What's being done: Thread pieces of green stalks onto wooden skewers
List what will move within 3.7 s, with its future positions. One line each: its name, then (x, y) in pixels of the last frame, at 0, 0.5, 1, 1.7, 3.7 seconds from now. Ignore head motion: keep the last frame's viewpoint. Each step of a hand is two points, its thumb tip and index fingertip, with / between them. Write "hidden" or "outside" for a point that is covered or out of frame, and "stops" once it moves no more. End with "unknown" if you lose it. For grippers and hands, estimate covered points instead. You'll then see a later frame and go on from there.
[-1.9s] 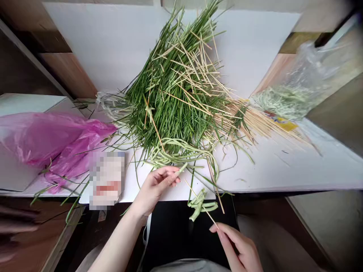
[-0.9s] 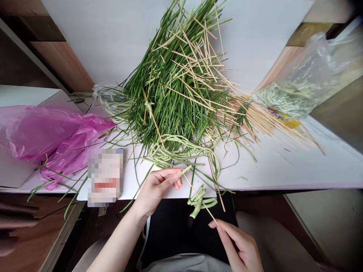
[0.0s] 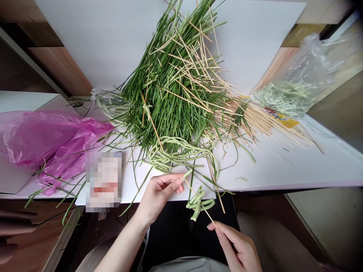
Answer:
wooden skewer: (201, 204) (202, 206) (201, 201) (214, 184) hidden
short green stalk piece: (186, 175) (195, 193) (194, 189) (209, 175) hidden
left hand: (186, 181)/(188, 176) (195, 193)/(195, 197) (172, 177)/(177, 174) (186, 188)/(186, 189) unknown
right hand: (217, 231)/(208, 229) (218, 231)/(209, 232) (218, 227)/(209, 226) (226, 207)/(217, 207) (272, 129)/(276, 125)

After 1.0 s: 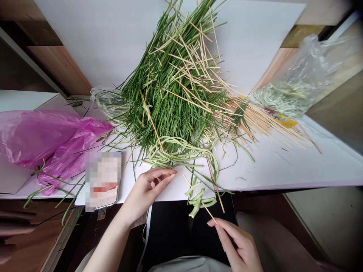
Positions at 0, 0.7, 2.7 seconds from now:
wooden skewer: (201, 201) (214, 184) hidden
short green stalk piece: (194, 189) (209, 175) hidden
left hand: (173, 177)/(177, 174) (186, 187)/(186, 189) unknown
right hand: (218, 227)/(209, 226) (226, 207)/(217, 206) (271, 129)/(276, 125)

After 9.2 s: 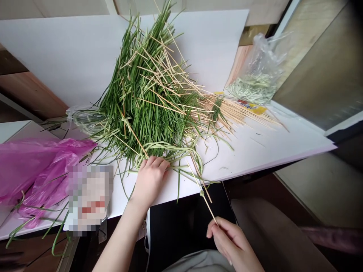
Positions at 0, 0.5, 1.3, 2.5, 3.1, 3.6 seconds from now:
wooden skewer: (203, 195) (202, 194) (197, 195) (188, 203) (182, 206) (183, 207)
short green stalk piece: (202, 193) (201, 193) (198, 198) (189, 206) (184, 210) (185, 211)
short green stalk piece: hidden hidden (168, 129) (149, 169) (154, 177) (155, 178)
left hand: (166, 169)/(169, 167) (166, 168)/(169, 167) (161, 142)/(160, 139) (149, 174)/(148, 173) (153, 180)/(155, 176) (154, 182)/(154, 177)
right hand: (211, 222)/(208, 241) (212, 220)/(211, 242) (208, 224)/(205, 243) (201, 230)/(202, 249) stops

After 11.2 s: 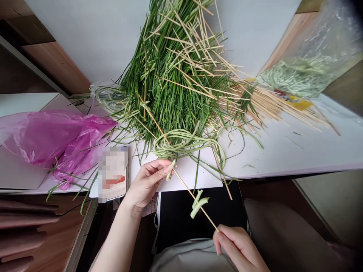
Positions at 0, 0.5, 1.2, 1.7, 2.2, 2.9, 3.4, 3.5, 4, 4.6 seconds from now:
wooden skewer: hidden (196, 202) (196, 202) (197, 201) (197, 202) (198, 202) (202, 196) (202, 195) (201, 196) (197, 197)
short green stalk piece: hidden (199, 208) (198, 207) (201, 207) (200, 208) (200, 208) (204, 201) (204, 201) (203, 202) (200, 204)
short green stalk piece: (171, 169) (173, 170) (174, 171) (173, 170) (175, 171) (178, 172) (199, 193) (200, 192) (199, 193) (196, 195)
left hand: (173, 168)/(173, 166) (177, 169)/(175, 170) (178, 172)/(173, 169) (177, 169)/(175, 171) (178, 170)/(175, 171) (182, 173)/(177, 173) (205, 196)/(200, 196) (195, 187)/(194, 185) (163, 163)/(165, 160) (167, 164)/(168, 162)

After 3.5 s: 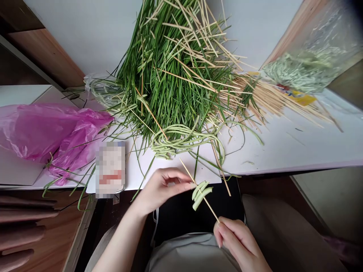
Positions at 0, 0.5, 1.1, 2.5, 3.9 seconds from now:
wooden skewer: (200, 191) (200, 193) (195, 193) (194, 196) (201, 194)
short green stalk piece: hidden hidden (163, 159) (170, 167) (195, 185)
left hand: (193, 184)/(192, 182) (161, 159)/(163, 156) (164, 160)/(165, 158) (175, 165)/(172, 167) (198, 185)/(192, 190)

